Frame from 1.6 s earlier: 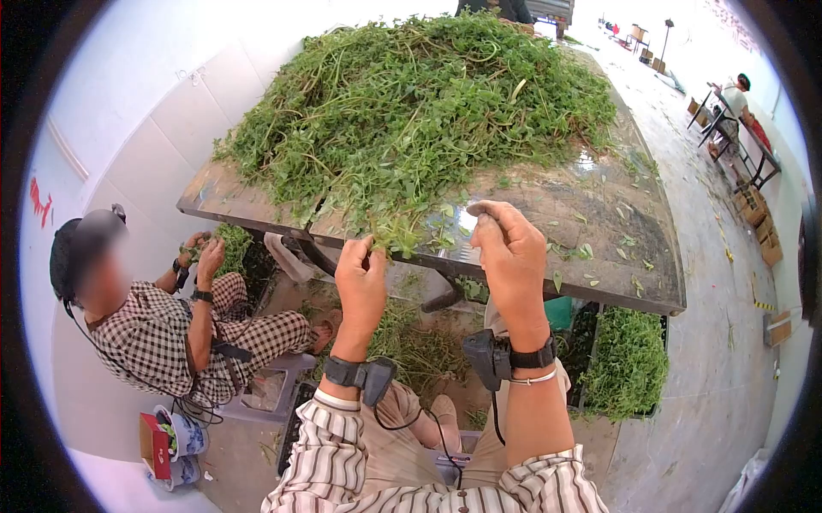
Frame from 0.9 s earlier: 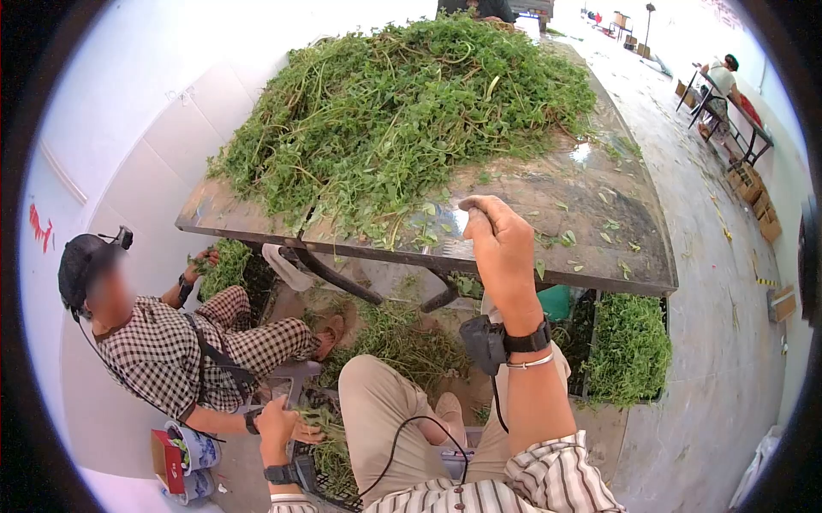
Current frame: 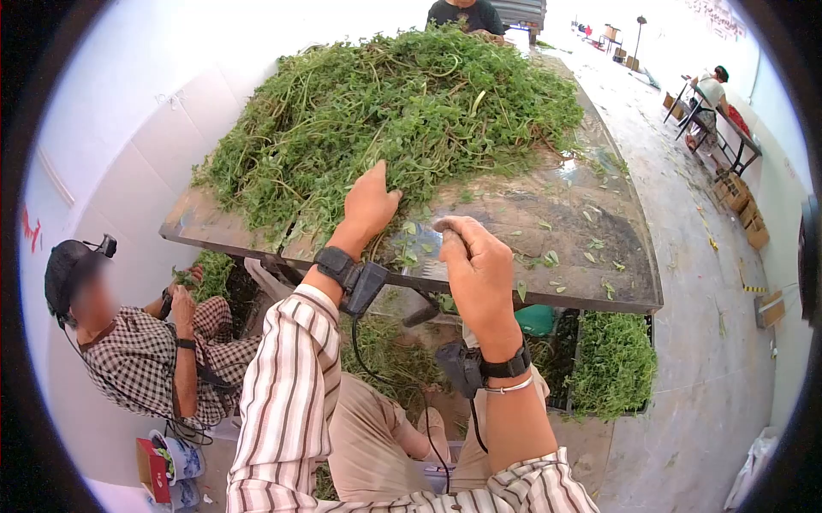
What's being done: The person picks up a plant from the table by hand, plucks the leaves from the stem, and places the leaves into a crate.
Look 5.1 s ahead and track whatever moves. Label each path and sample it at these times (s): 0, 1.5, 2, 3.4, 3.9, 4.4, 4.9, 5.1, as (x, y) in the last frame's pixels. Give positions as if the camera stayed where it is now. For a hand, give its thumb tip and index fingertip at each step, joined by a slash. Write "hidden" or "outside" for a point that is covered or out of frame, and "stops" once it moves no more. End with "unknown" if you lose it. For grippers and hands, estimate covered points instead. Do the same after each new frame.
branching leafy green plant: hidden hidden (422, 213) (445, 218) (433, 204) (460, 211) (466, 184) (455, 180)
left hand: (399, 193)/(384, 165) (419, 203)/(421, 185) (415, 215)/(414, 206) (400, 266)/(398, 236) (424, 238)/(433, 201) (407, 220)/(407, 206) (457, 248)/(455, 220) (475, 251)/(472, 218)
right hand: (451, 238)/(445, 227) (457, 236)/(452, 226) (458, 236)/(453, 224) (491, 222)/(487, 219) (484, 213)/(479, 203) (515, 211)/(508, 203) (529, 208)/(517, 202) (522, 208)/(509, 202)

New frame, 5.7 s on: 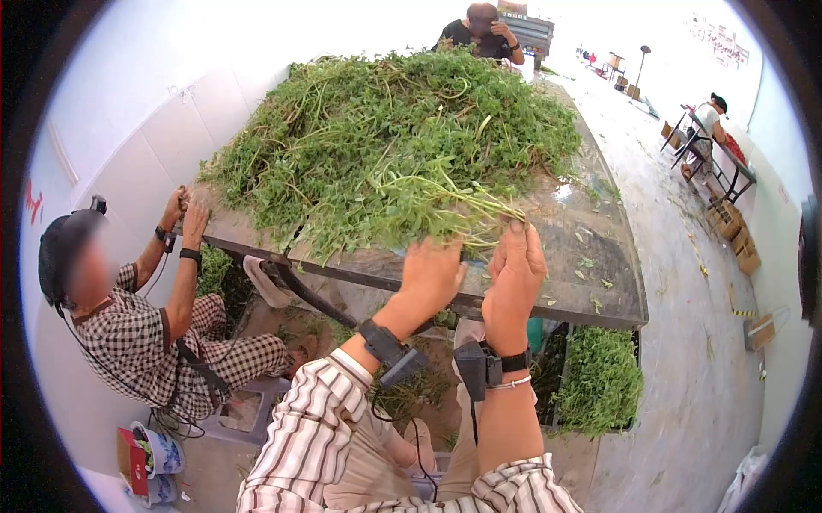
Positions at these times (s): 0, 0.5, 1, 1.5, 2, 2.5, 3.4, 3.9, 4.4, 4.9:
branching leafy green plant: (455, 205) (495, 190) (457, 217) (447, 239) (434, 235) (437, 249) (444, 272) (464, 271) (401, 247) (242, 297)
handful of plucked green leaves: hidden hidden hidden hidden hidden hidden hidden (372, 280) (306, 312) (254, 338)
left hand: (464, 264)/(458, 234) (419, 251)/(412, 230) (411, 226)/(422, 182) (448, 257)/(457, 241) (426, 257)/(429, 239) (434, 263)/(434, 245) (423, 266)/(425, 272) (366, 224)/(377, 241) (422, 254)/(417, 242) (237, 285)/(238, 280)
right hand: (517, 223)/(506, 228) (547, 226)/(536, 229) (517, 223)/(505, 228) (503, 222)/(486, 231) (491, 228)/(478, 229) (460, 233)/(451, 246) (478, 229)/(462, 255) (494, 229)/(479, 248) (408, 267)/(409, 252) (391, 273)/(397, 245)

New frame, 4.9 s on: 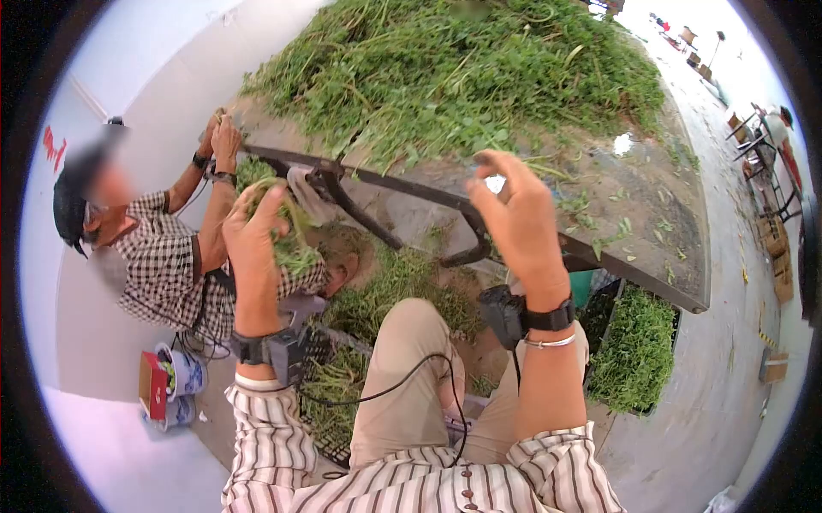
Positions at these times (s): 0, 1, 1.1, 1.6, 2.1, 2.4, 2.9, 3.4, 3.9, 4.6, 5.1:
handful of plucked green leaves: (293, 254) (321, 340) (324, 345) (403, 261) (406, 263) (561, 176) (724, 340) hidden hidden hidden hidden
left hand: (278, 189)/(280, 185) (312, 325)/(310, 314) (316, 292)/(320, 284) (375, 184)/(391, 168) (395, 204)/(403, 177) (367, 253)/(355, 217) (346, 286)/(342, 256) (355, 296)/(352, 267) (368, 289)/(372, 268) (371, 332)/(380, 309) (399, 348)/(409, 323)
right hand: (475, 189)/(485, 157) (475, 194)/(477, 185) (473, 192)/(476, 188) (455, 243)/(452, 226) (428, 251)/(425, 236) (567, 195)/(567, 173) (734, 336)/(742, 331) (710, 269)/(710, 267) (702, 240)/(713, 228) (701, 240)/(708, 230) (702, 242)/(707, 232)

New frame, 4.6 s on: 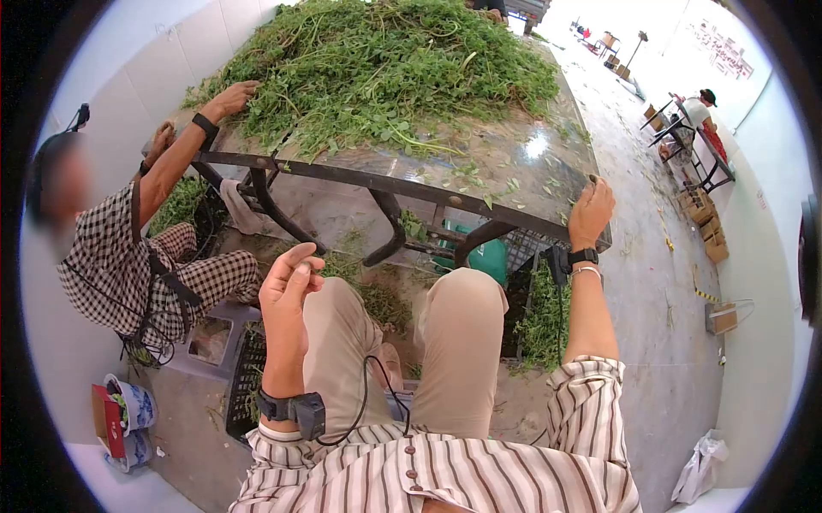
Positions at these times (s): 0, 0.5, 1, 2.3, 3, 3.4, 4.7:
curved green stem with leaves: (405, 139) (405, 139) (405, 139) (405, 139) (405, 139) (427, 118) (458, 123)
left hand: (303, 263)/(309, 247) (325, 266)/(332, 248) (353, 264)/(361, 242) (469, 114)/(470, 102) (346, 127)/(345, 115) (359, 129)/(359, 118) (433, 138)/(441, 122)
right hand: (588, 185)/(594, 177) (589, 186)/(593, 179) (589, 186)/(594, 179) (589, 190)/(591, 180) (451, 145)/(451, 134) (458, 133)/(461, 133) (490, 132)/(489, 121)

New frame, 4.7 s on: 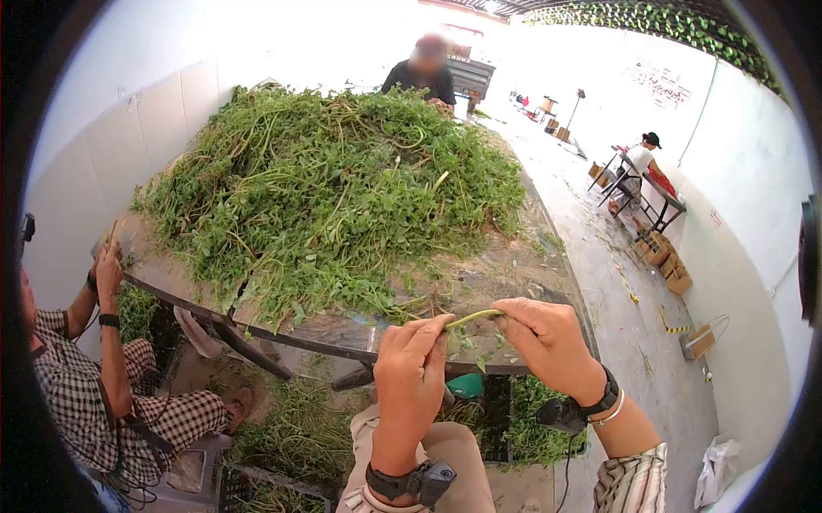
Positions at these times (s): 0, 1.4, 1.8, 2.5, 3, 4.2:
handful of plucked green leaves: hidden (371, 379) (372, 378) (400, 384) hidden (401, 361)
thin leafy green sprig: hidden (377, 292) (444, 263) (481, 255) (446, 310) hidden
left hand: (434, 337)/(443, 316) (313, 328)/(324, 325) (316, 325)/(325, 321) (361, 320)/(373, 317) (448, 334)/(443, 309) (343, 325)/(358, 324)
right hand: (504, 330)/(499, 311) (398, 311)/(405, 299) (489, 257)/(496, 265) (534, 247)/(523, 235) (501, 312)/(487, 292) (519, 303)/(511, 288)

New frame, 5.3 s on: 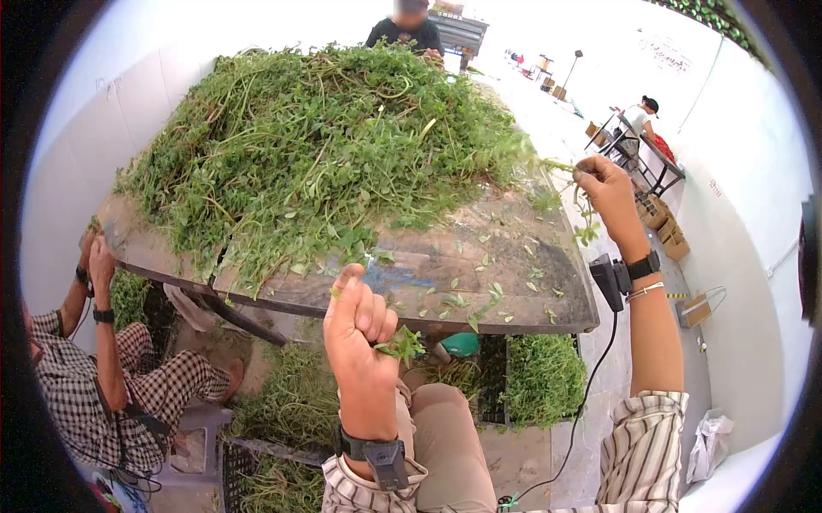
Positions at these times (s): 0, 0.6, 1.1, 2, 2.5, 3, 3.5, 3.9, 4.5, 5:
handful of plucked green leaves: (398, 344) (409, 349) (404, 329) (397, 298) (389, 296) (407, 301) (422, 307) (434, 311) (397, 319) (393, 318)
forked pale green leafy stem: (539, 164) (508, 199) (458, 250) (456, 270) (465, 267) (469, 268) (481, 274) (462, 273) (492, 260) (483, 264)
left hand: (349, 276)/(357, 271) (387, 273)/(400, 263) (450, 291)/(444, 259) (409, 283)/(412, 279) (383, 275)/(392, 277) (380, 277)/(389, 299) (428, 291)/(422, 276) (445, 296)/(444, 280) (347, 270)/(368, 280) (349, 272)/(363, 276)
right hand: (580, 175)/(579, 172) (557, 210)/(557, 204) (530, 261)/(525, 248) (528, 288)/(528, 277) (543, 284)/(540, 275) (542, 285)/(541, 276) (548, 290)/(548, 279) (547, 291)/(546, 279) (565, 285)/(565, 274) (560, 286)/(558, 274)

